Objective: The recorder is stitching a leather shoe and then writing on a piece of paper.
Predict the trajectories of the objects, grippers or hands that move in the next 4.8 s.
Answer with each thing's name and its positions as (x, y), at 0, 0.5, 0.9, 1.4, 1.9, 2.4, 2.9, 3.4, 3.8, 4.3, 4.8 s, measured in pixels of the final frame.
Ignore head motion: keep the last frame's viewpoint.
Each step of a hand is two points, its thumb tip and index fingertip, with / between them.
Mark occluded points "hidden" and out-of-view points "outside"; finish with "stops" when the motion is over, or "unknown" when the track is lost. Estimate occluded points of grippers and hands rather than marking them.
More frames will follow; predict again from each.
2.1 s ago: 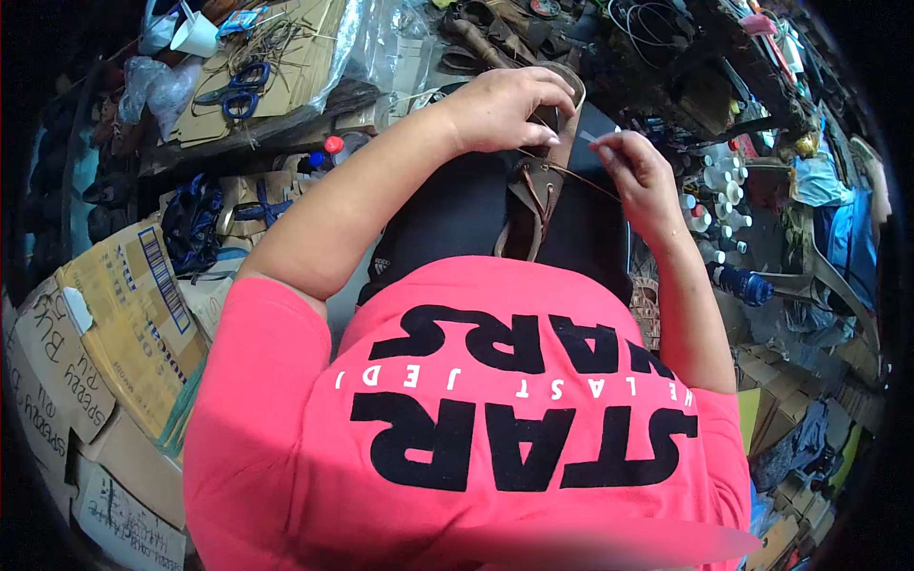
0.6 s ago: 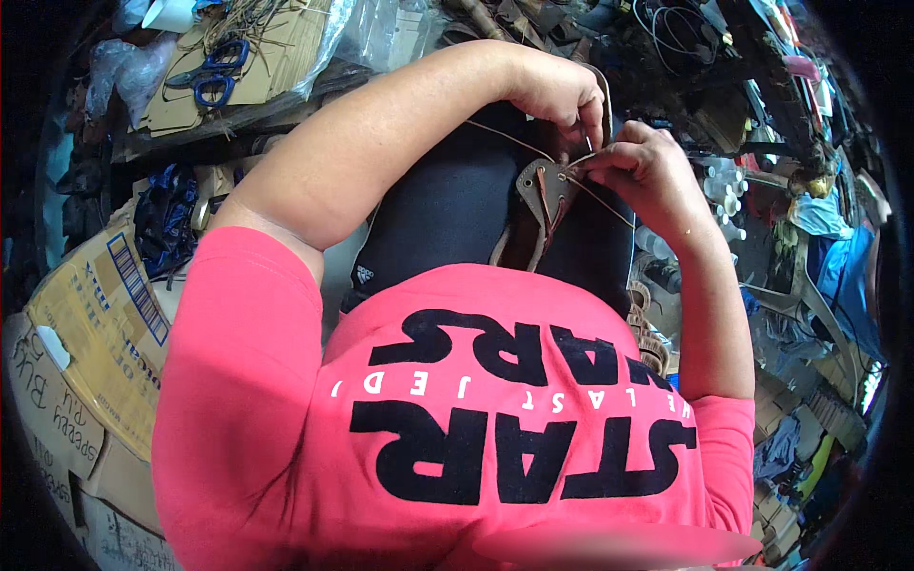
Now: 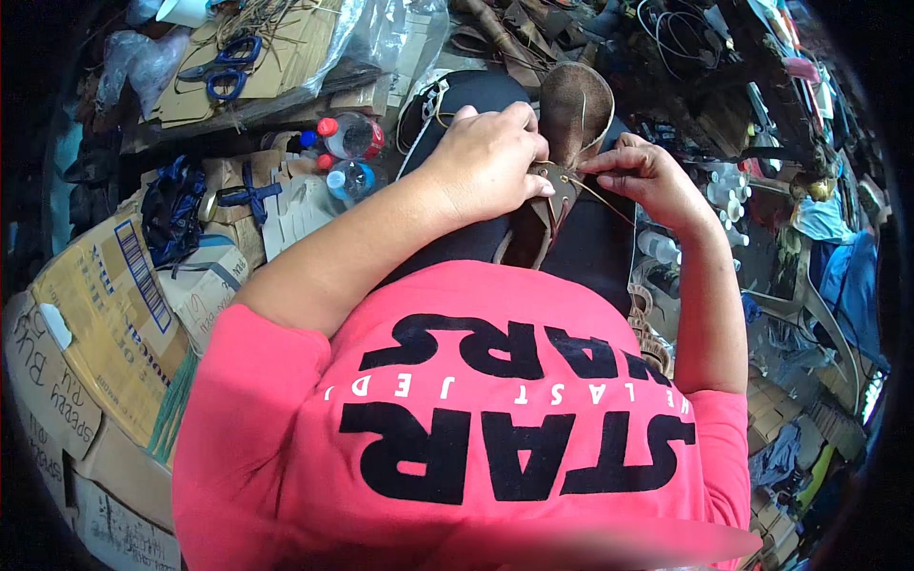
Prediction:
tan thread with needles: (577, 181) (573, 178) (568, 173) (533, 149) (543, 156) (550, 156) (565, 168) stops
left hand: (539, 189)/(536, 156) (532, 188)/(536, 176) (533, 188)/(532, 174) (433, 115)/(448, 107) (481, 157)/(497, 148) (499, 158)/(516, 149) (524, 151)/(552, 155) (528, 157)/(552, 160) (526, 167)/(547, 168) (530, 162)/(545, 160) (524, 160)/(541, 156)
right hand: (602, 184)/(584, 167) (606, 188)/(585, 169) (586, 180)/(580, 164) (610, 199)/(595, 178) (595, 216)/(583, 184) (600, 214)/(584, 184) (619, 196)/(590, 175) (615, 196)/(587, 174) (609, 199)/(585, 177) (599, 193)/(585, 169) (592, 194)/(586, 166)

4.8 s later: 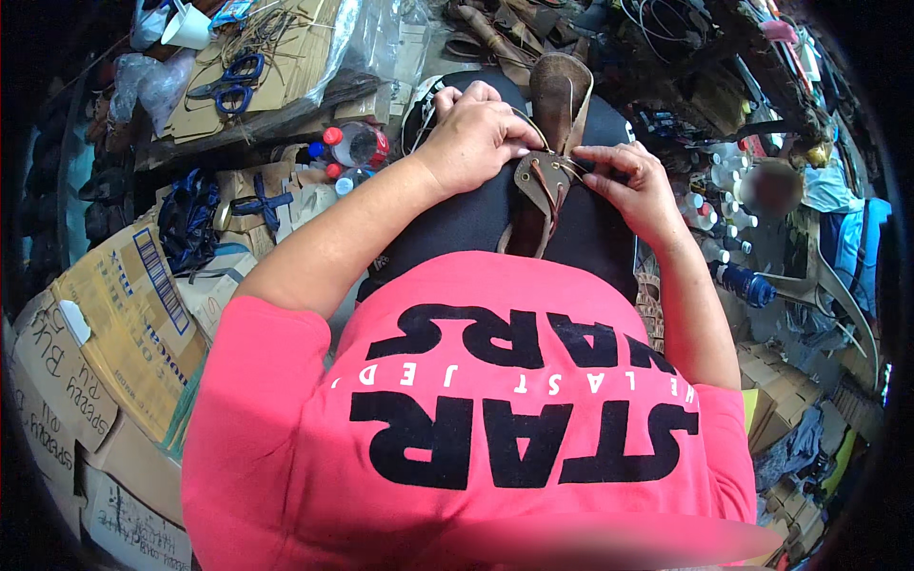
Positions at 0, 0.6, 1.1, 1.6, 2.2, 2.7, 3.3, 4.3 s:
tan thread with needles: (561, 161) (562, 160) (582, 165) (567, 163) (560, 164) (563, 157) (572, 161) (553, 152)
left hand: (520, 152)/(535, 147) (540, 153)/(545, 149) (529, 146)/(529, 142) (527, 147)/(528, 146) (354, 87)/(358, 89) (208, 74)/(210, 58) (489, 148)/(516, 112) (257, 88)/(260, 95)
right hand: (588, 180)/(580, 153) (573, 168)/(578, 160) (609, 175)/(614, 169) (600, 161)/(594, 153) (689, 153)/(685, 152) (714, 228)/(716, 216) (633, 204)/(641, 174) (716, 212)/(713, 222)

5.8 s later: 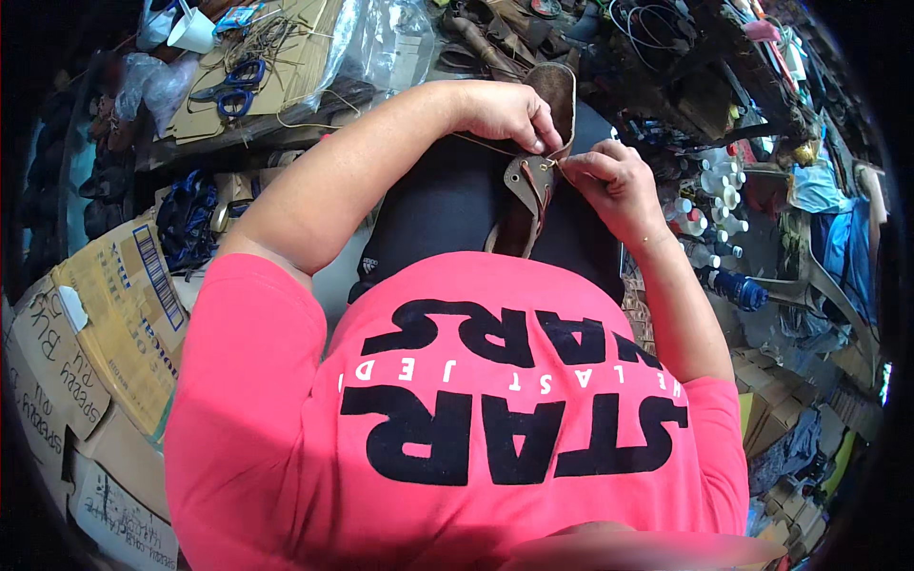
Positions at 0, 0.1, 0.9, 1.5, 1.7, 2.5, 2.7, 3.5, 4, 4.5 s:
left hand: (537, 156)/(554, 152) (535, 158)/(555, 156) (545, 157)/(540, 149) (539, 156)/(554, 153) (539, 158)/(555, 154) (542, 139)/(559, 92) (491, 182)/(508, 143) (382, 76)/(384, 109) (397, 150)/(394, 107) (360, 71)/(357, 56)
right hand: (575, 176)/(570, 164) (577, 173)/(568, 167) (582, 170)/(576, 160) (571, 172)/(569, 166) (571, 173)/(565, 168) (573, 154)/(571, 154) (574, 182)/(574, 166) (660, 171)/(647, 187) (657, 200)/(656, 192) (579, 216)/(611, 233)

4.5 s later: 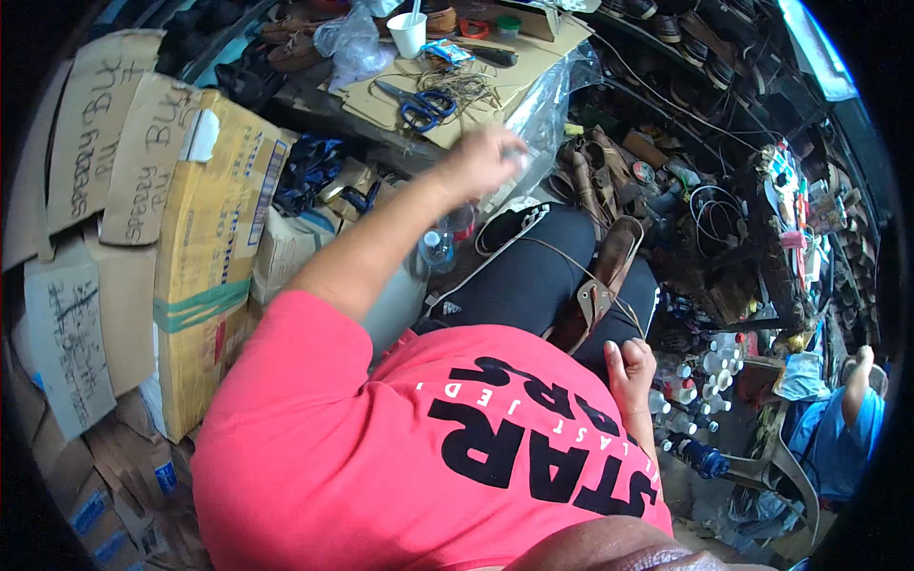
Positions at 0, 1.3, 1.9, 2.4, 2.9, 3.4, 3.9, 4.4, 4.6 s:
green jar lid: (507, 23) (674, 240) (660, 212) (415, 79) (423, 84) stops
small clear plastic jar: (507, 33) (664, 263) (677, 247) (645, 231) (631, 241) (608, 146) (511, 74) (505, 65) (505, 65)
pink lined paper slip: hidden hidden (675, 249) (642, 232) (629, 243) (521, 125) (483, 135) (527, 149) (555, 181)
left hand: (518, 163)/(521, 150) (653, 259)/(682, 232) (649, 231)/(646, 211) (428, 92)/(415, 63) (619, 234)/(635, 227) (509, 124)/(509, 122) (473, 138)/(468, 129) (513, 150)/(516, 132) (551, 178)/(555, 168)
right hand: (610, 344)/(628, 365) (685, 265)/(676, 241) (700, 252)/(680, 233) (672, 234)/(639, 215) (649, 236)/(626, 219) (628, 140)/(604, 141) (515, 69)/(520, 79) (540, 143)/(542, 122) (567, 188)/(572, 175)

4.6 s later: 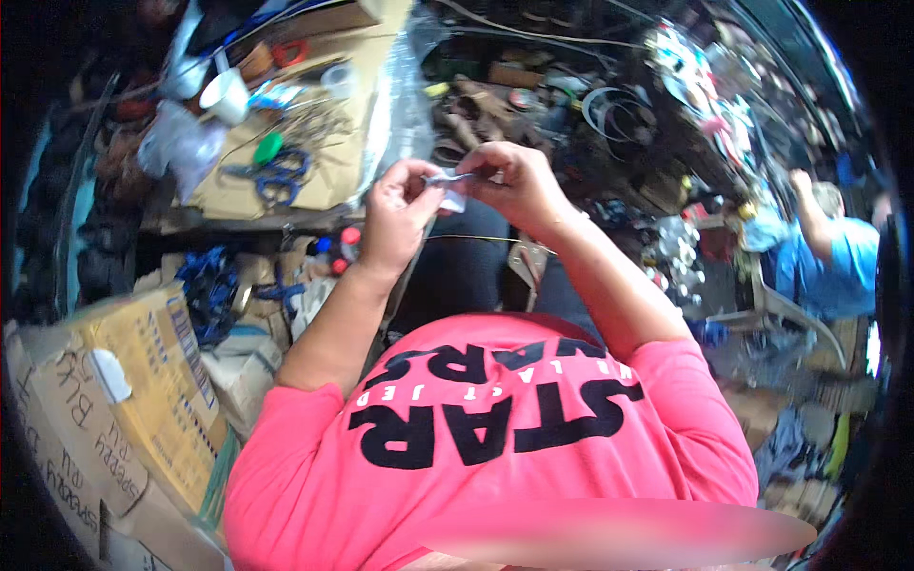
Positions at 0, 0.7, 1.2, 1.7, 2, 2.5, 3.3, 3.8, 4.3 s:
pink lined paper slip: (448, 187) (574, 208) (629, 200) (624, 197) (622, 195) (615, 214) (609, 227) stops
left hand: (443, 186)/(443, 174) (577, 224)/(579, 201) (617, 209)/(610, 200) (611, 201)/(607, 182) (602, 188)/(600, 177) (600, 216)/(604, 205) (597, 220)/(592, 217) stops
right hand: (464, 189)/(463, 171) (591, 218)/(593, 213) (650, 204)/(650, 194) (650, 208)/(647, 194) (650, 212)/(648, 199) (630, 229)/(628, 208) (619, 233)/(615, 230) (622, 235)/(618, 233) (608, 233)/(606, 225)

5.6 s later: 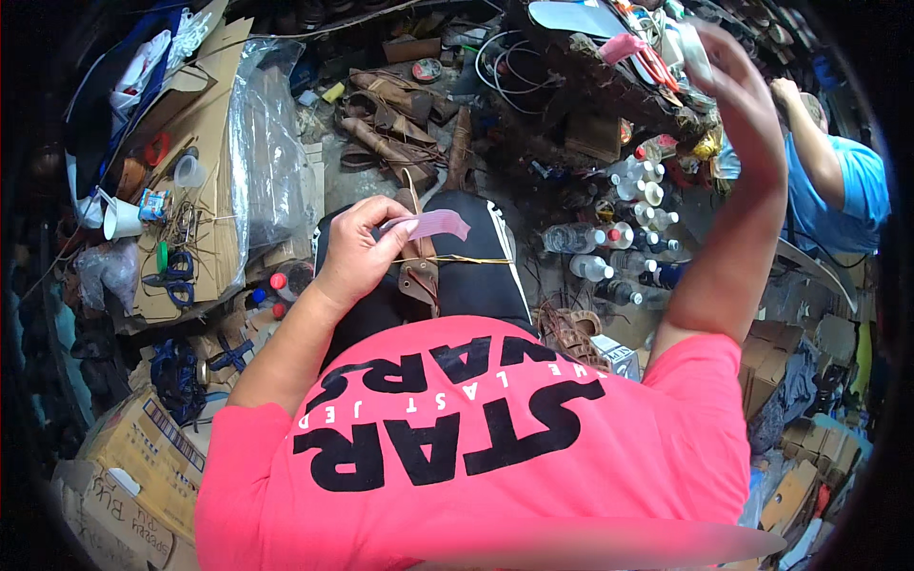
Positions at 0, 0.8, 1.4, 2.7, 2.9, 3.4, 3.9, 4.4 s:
pink lined paper slip: (430, 224) (438, 228) (445, 223) stops
left hand: (413, 226)/(407, 223) (420, 230)/(416, 224) (423, 227)/(427, 215) stops
right hand: (694, 74)/(680, 33) (586, 138)/(597, 122) (629, 74)/(633, 61) (640, 12)/(644, 6) (633, 12)/(644, 6) outside outside unknown

